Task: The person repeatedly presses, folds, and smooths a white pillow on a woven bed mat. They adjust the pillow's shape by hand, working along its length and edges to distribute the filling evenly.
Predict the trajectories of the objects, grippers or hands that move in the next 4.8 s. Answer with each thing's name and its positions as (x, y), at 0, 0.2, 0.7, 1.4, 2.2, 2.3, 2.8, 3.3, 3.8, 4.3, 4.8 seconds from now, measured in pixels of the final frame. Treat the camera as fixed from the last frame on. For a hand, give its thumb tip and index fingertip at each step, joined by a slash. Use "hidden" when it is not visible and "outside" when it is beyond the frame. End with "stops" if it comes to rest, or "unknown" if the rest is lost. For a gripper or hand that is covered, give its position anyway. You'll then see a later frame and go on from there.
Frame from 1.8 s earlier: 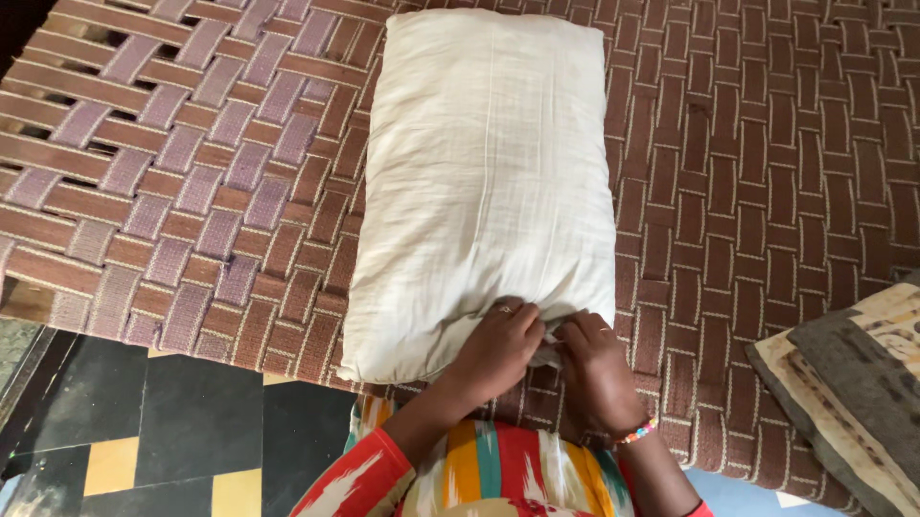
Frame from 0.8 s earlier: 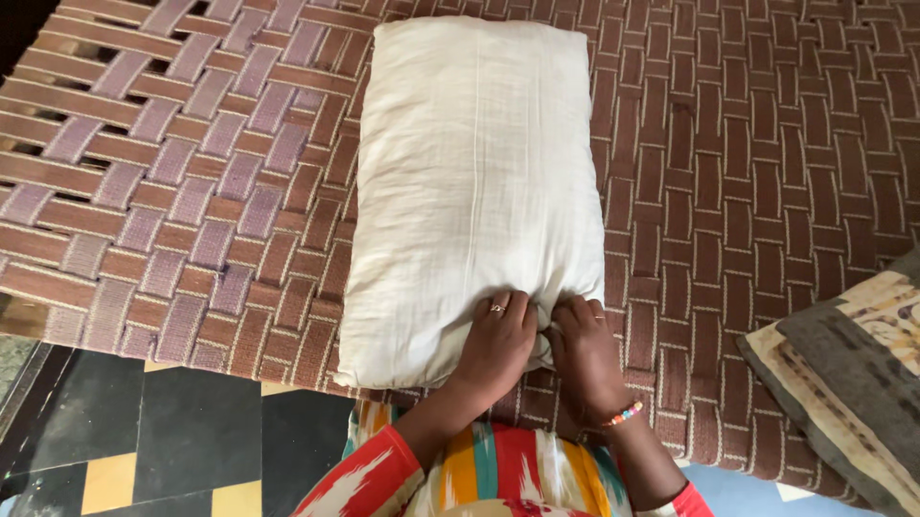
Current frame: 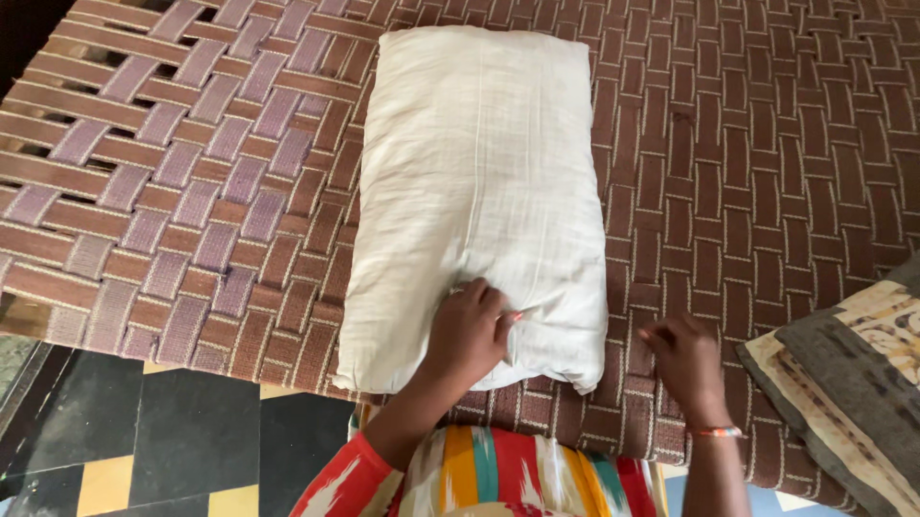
white pillow: (479, 201) (476, 214) (477, 207) (477, 209) (481, 216) (479, 219) (478, 215) (473, 221) (483, 222) (478, 213) (477, 213)
left hand: (505, 316)/(494, 308) (513, 314)/(521, 275) (513, 315)/(513, 291) (516, 272)/(507, 240) (475, 252)/(470, 252) (491, 249)/(481, 241) (507, 225)/(507, 211) (483, 225)/(483, 221) (529, 276)/(520, 245) (506, 272)/(500, 261) (530, 315)/(523, 289)
right hand: (640, 333)/(641, 331) (568, 324)/(573, 304) (573, 302)/(570, 305) (559, 285)/(570, 263) (620, 273)/(620, 268) (619, 268)/(621, 264) (550, 230)/(549, 217) (616, 260)/(621, 260) (536, 278)/(552, 245) (569, 274)/(577, 274) (539, 313)/(541, 286)

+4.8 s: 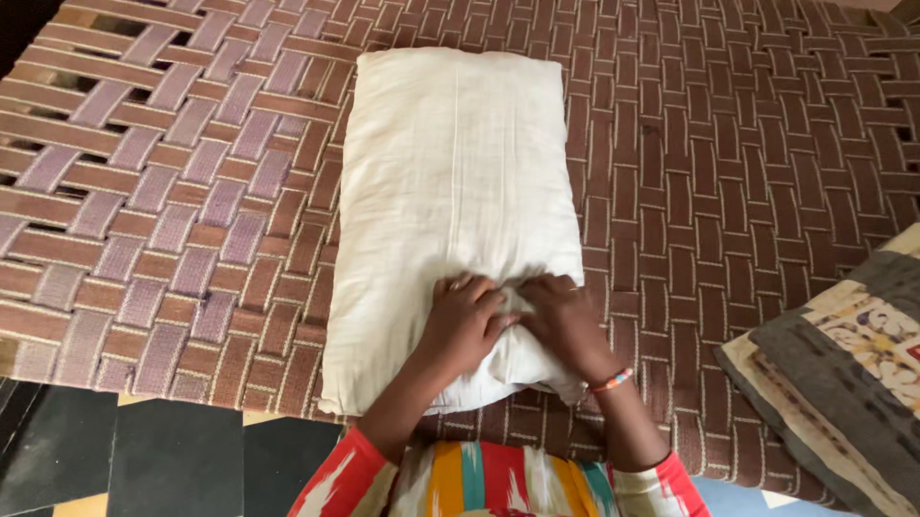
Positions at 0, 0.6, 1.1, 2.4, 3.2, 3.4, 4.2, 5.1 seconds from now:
left hand: (510, 321)/(502, 296) (492, 315)/(494, 300) (496, 331)/(490, 314) (525, 376)/(529, 335) (525, 360)/(523, 343) (504, 363)/(506, 346) (516, 323)/(516, 303) (501, 284)/(494, 257)
right hand: (519, 319)/(520, 292) (535, 312)/(542, 306) (581, 321)/(585, 314) (549, 373)/(561, 334) (572, 366)/(573, 353) (605, 373)/(610, 374) (550, 322)/(554, 296) (533, 296)/(539, 255)

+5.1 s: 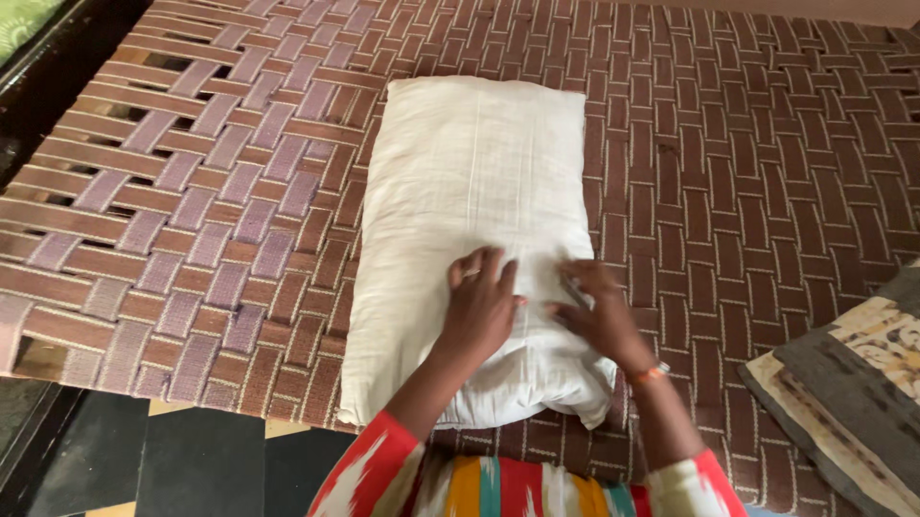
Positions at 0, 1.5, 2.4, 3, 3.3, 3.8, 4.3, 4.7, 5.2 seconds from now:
left hand: (518, 297)/(510, 269) (495, 253)/(495, 237) (486, 221)/(481, 206) (482, 206)/(468, 188) (465, 204)/(467, 203) (507, 268)/(502, 240) (506, 255)/(508, 230) (497, 248)/(496, 243) (517, 293)/(514, 264)
right hand: (550, 309)/(556, 267) (531, 253)/(524, 236) (566, 234)/(583, 208) (529, 215)/(536, 208) (552, 227)/(566, 227) (520, 267)/(518, 250) (522, 259)/(527, 227) (563, 263)/(572, 259) (545, 297)/(547, 270)

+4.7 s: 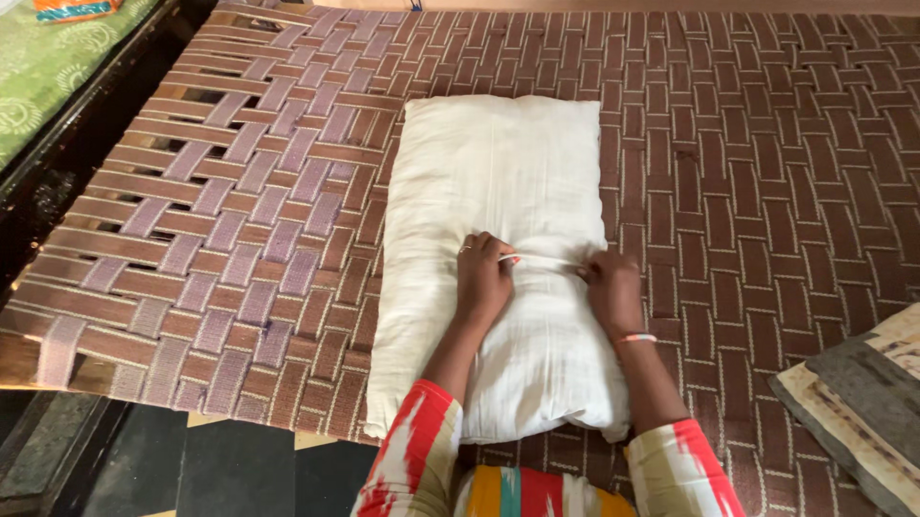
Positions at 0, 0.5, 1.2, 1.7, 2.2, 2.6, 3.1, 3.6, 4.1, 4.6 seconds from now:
left hand: (510, 258)/(509, 254) (532, 302)/(527, 274) (522, 306)/(521, 299) (526, 359)/(514, 324) (521, 352)/(525, 339) (500, 346)/(498, 340) (542, 399)/(539, 371) (523, 370)/(514, 371) (563, 412)/(552, 366) (536, 388)/(535, 370)
right hand: (576, 271)/(585, 266) (559, 305)/(561, 278) (563, 305)/(574, 301) (576, 333)/(576, 320) (562, 348)/(559, 337) (603, 354)/(612, 350) (552, 411)/(553, 354) (578, 389)/(586, 374) (580, 372)/(582, 351) (591, 395)/(592, 368)

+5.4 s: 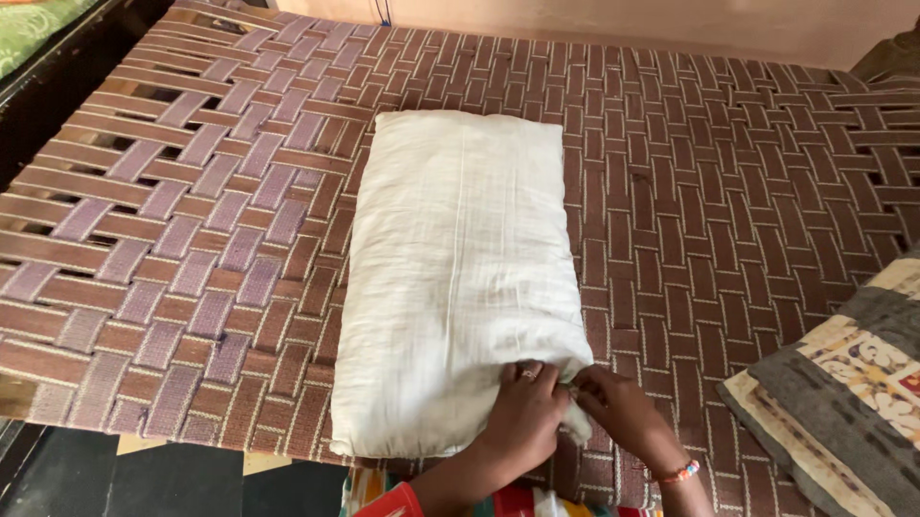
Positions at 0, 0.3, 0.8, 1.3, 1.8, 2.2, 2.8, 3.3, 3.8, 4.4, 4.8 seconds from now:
white pillow: (460, 276) (463, 276) (461, 273) (461, 274) (462, 273) (469, 276) (464, 274) (458, 274) (460, 272) (497, 273) (500, 277)
left hand: (552, 423)/(560, 400) (553, 395)/(555, 375) (544, 408)/(542, 387) (561, 412)/(570, 385) (563, 448)/(563, 432) (594, 401)/(589, 373) (565, 335)/(542, 325) (554, 352)/(545, 339) (553, 368)/(553, 351) (545, 352)/(540, 322) (538, 349)/(526, 310)
right hand: (581, 394)/(581, 385) (577, 396)/(568, 374) (549, 374)/(555, 361) (591, 346)/(563, 358) (574, 342)/(558, 342) (562, 320)/(562, 320) (570, 348)/(557, 342) (560, 297)/(568, 290) (558, 324)/(564, 312) (634, 317)/(640, 306) (559, 351)/(553, 314)

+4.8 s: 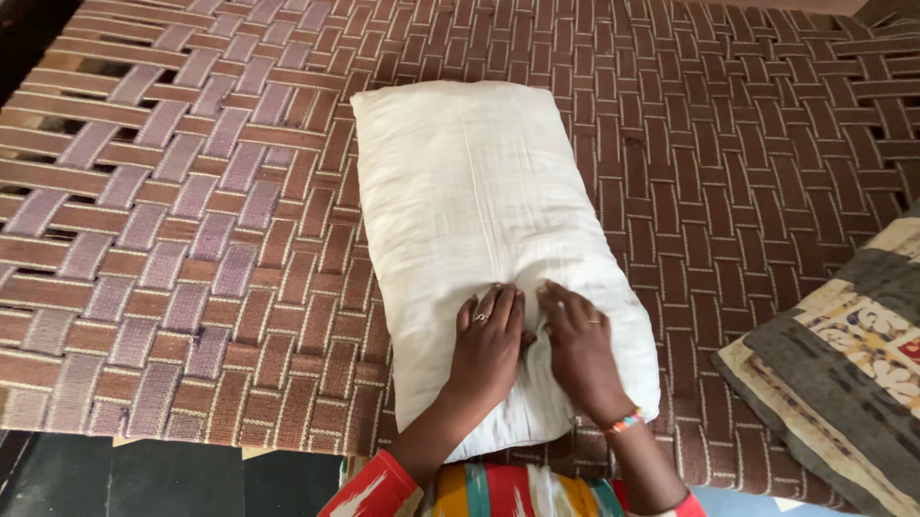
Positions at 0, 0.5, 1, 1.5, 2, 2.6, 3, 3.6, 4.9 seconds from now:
left hand: (531, 333)/(518, 293) (516, 314)/(520, 307) (503, 310)/(497, 313) (522, 347)/(513, 305) (491, 325)/(499, 321) (454, 354)/(443, 304) (449, 362)/(443, 319) (442, 349)/(445, 339) (420, 410)/(418, 398)
right hand: (552, 333)/(545, 295) (540, 308)/(532, 298) (589, 302)/(589, 300) (549, 320)/(540, 306) (520, 326)/(526, 314) (535, 326)/(525, 311) (462, 367)/(462, 317) (506, 328)/(516, 327) (490, 394)/(503, 382)

